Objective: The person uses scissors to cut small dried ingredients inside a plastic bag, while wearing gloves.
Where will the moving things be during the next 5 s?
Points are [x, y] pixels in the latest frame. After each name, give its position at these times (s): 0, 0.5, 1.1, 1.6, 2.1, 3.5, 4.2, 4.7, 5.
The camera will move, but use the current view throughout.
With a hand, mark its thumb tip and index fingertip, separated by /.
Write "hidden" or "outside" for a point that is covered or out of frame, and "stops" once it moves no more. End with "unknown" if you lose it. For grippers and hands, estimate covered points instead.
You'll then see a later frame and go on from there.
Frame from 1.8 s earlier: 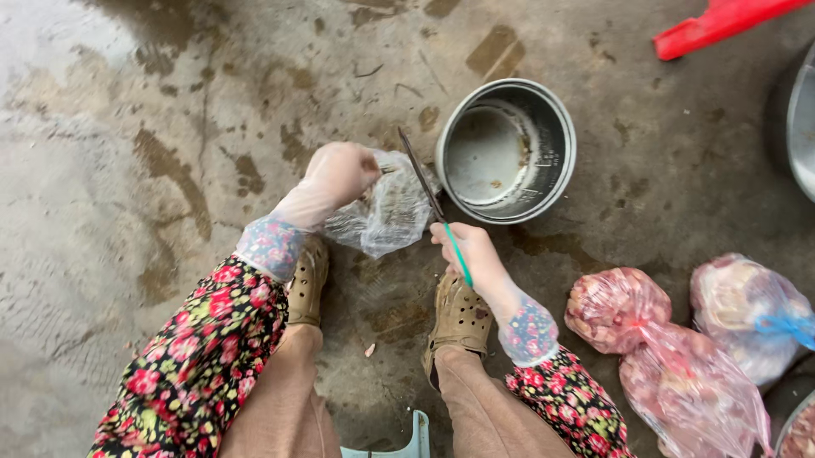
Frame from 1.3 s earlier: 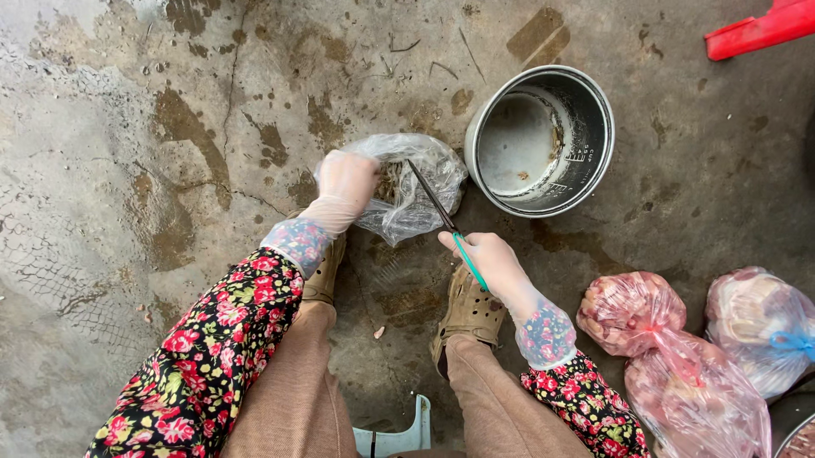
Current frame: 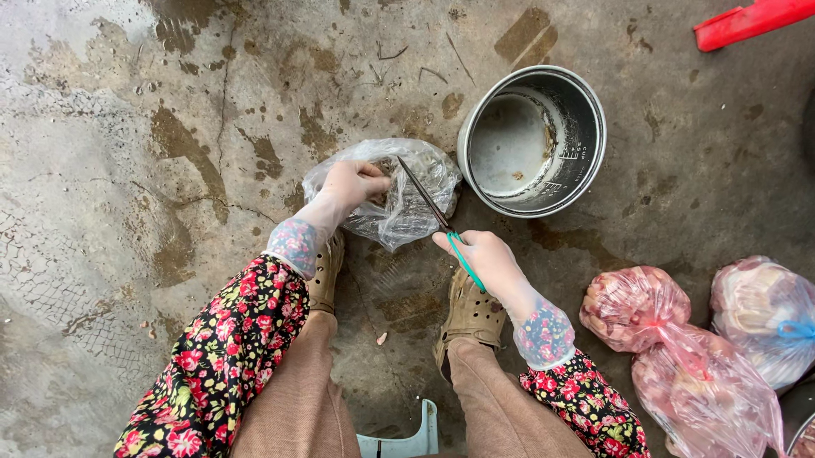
green-handled scissors: [446, 226] [446, 230] [444, 220] [447, 212] [443, 215] [443, 208] [438, 202] [433, 210] [433, 209]
small brown dried shrimp: hidden [373, 165] [386, 156] [386, 146] [385, 132] [387, 124] [371, 103] [378, 108] [378, 110]
left hand: [385, 186]/[378, 178] [364, 157]/[367, 159] [373, 156]/[376, 154] [378, 160]/[368, 135] [376, 136]/[377, 130] [376, 120]/[379, 116] [362, 107]/[361, 103] [372, 121]/[370, 116] [374, 121]/[370, 115]
right hand: [435, 237]/[462, 266] [447, 250]/[453, 254] [443, 239]/[441, 246] [447, 226]/[444, 243] [446, 224]/[437, 248] [441, 229]/[451, 222] [435, 230]/[436, 225] [421, 234]/[435, 232] [421, 234]/[440, 233]

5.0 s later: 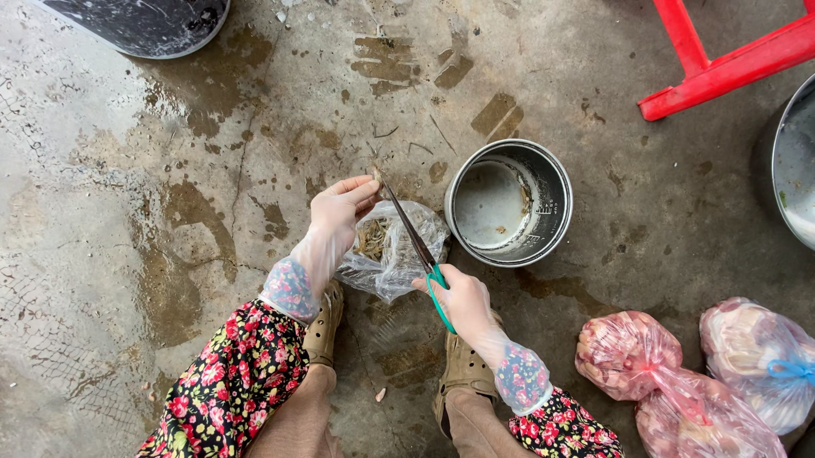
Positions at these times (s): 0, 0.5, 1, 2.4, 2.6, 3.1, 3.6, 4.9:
green-handled scissors: [425, 261] [430, 262] [430, 261] [428, 260] [428, 262] [431, 264] [436, 275] [431, 288]
small brown dried shrimp: [376, 177] [375, 190] [377, 192] [374, 172] [374, 174] [396, 174] hidden hidden
left hand: [372, 185]/[369, 181] [368, 201]/[370, 193] [373, 202]/[373, 192] [370, 182]/[368, 172] [371, 185]/[368, 175] [397, 186]/[392, 170] [374, 230]/[376, 228] [371, 247]/[370, 248]
right hand: [415, 283]/[433, 283] [425, 284]/[434, 273] [429, 283]/[430, 283] [419, 286]/[431, 278] [419, 286]/[431, 279] [427, 277]/[426, 290] [434, 285]/[433, 302] [423, 300]/[447, 324]

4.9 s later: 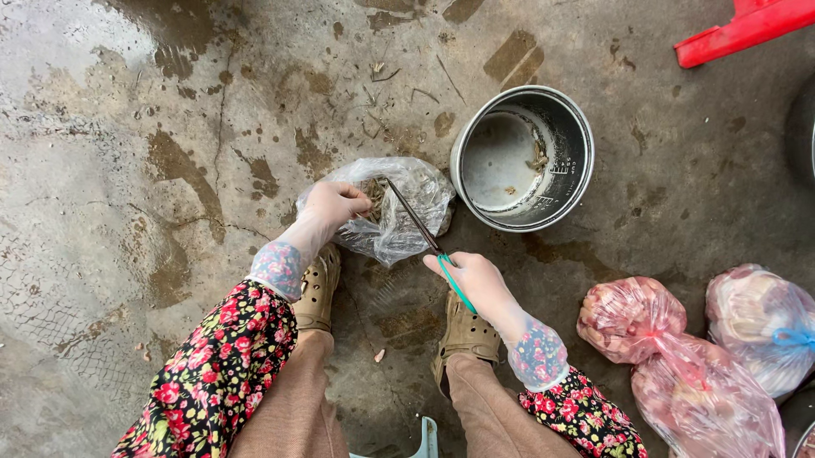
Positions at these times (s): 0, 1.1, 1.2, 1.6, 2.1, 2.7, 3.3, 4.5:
green-handled scissors: [436, 248] [432, 241] [434, 238] [437, 228] [435, 225] [436, 224] [441, 219] [432, 228]
small brown dried shrimp: hidden [375, 175] [380, 170] [378, 150] [383, 149] [376, 152] [371, 146] [372, 138]
left hand: [370, 203]/[369, 204] [372, 174]/[367, 166] [371, 168]/[368, 165] [367, 153]/[367, 145] [377, 155]/[376, 140] [365, 155]/[363, 136] [366, 160]/[358, 133] [363, 142]/[363, 133]
right hand: [427, 261]/[452, 285] [427, 266]/[439, 267] [428, 263]/[439, 262] [432, 260]/[441, 244] [429, 253]/[439, 240] [438, 255]/[445, 240] [449, 248]/[463, 246] [425, 259]/[438, 244]

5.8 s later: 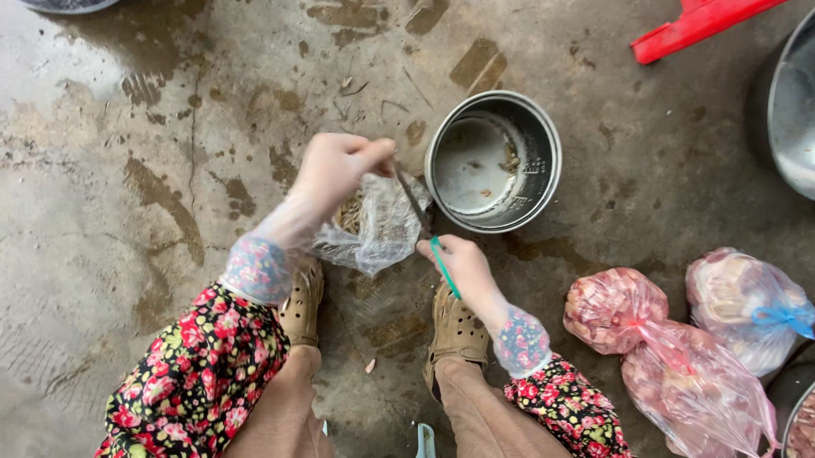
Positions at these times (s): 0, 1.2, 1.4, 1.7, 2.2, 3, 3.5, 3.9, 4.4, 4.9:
green-handled scissors: [427, 229] [430, 241] [428, 242] [418, 247] [414, 243] [413, 240] [417, 237] [412, 236] [411, 233] [415, 231]
small brown dried shrimp: hidden hidden [361, 206] [346, 186] [355, 171] [349, 161] [348, 154] [349, 169] [352, 158] [348, 163]
left hand: [389, 156]/[387, 157] [355, 217]/[350, 209] [356, 210]/[356, 202] [344, 191]/[342, 173] [355, 182]/[349, 168] [347, 164]/[336, 142] [342, 157]/[333, 135] [347, 165]/[340, 146] [350, 161]/[344, 148] [344, 161]/[339, 139]
right hand: [418, 249]/[429, 261] [422, 256]/[433, 267] [422, 259]/[433, 267] [416, 272]/[425, 261] [405, 273]/[423, 262] [411, 265]/[416, 250] [410, 266]/[420, 252] [405, 270]/[419, 238] [407, 259]/[418, 253] [416, 258]/[420, 243]

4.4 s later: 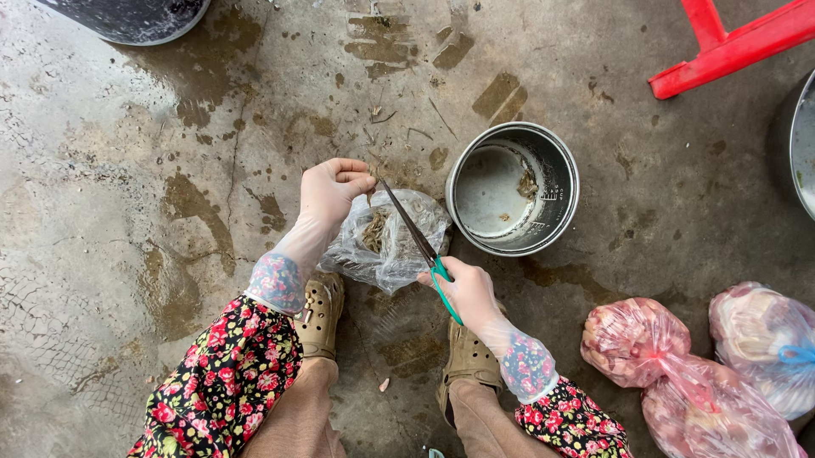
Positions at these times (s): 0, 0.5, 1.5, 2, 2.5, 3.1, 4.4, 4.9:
green-handled scissors: [425, 252] [430, 249] [440, 241] [432, 242] [433, 240] [429, 238] [438, 232] [437, 234]
left hand: [370, 180]/[365, 168] [364, 180]/[361, 160] [367, 183]/[365, 149] [367, 180]/[364, 139] [365, 181]/[361, 142] [364, 173]/[358, 133] [363, 181]/[358, 142] [359, 171]/[351, 123]
right hand: [420, 277]/[431, 271] [429, 277]/[434, 262] [434, 266]/[442, 264] [432, 278]/[446, 253] [429, 271]/[455, 266] [420, 268]/[440, 248] [436, 259]/[441, 252] [434, 259]/[449, 253]

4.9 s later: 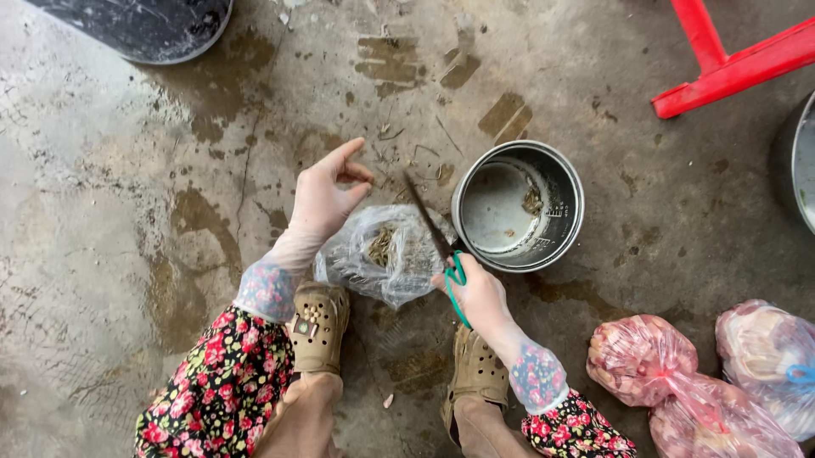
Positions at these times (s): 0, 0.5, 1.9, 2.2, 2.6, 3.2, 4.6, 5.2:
green-handled scissors: [442, 247] [431, 243] [425, 255] [422, 256] [417, 257] [431, 254] [435, 275] [435, 279]
left hand: [366, 184]/[360, 137] [373, 191]/[369, 145] [359, 182]/[349, 167] [358, 180]/[358, 171] [362, 182]/[362, 175] [371, 183]/[363, 171] [351, 218]/[348, 207] [381, 239]/[376, 237]
right hand: [438, 271]/[453, 266] [423, 279]/[449, 261] [424, 267]/[417, 271] [422, 274]/[418, 275] [422, 272]/[410, 279] [430, 266]/[425, 292] [428, 282]/[432, 306] [428, 287]/[436, 313]

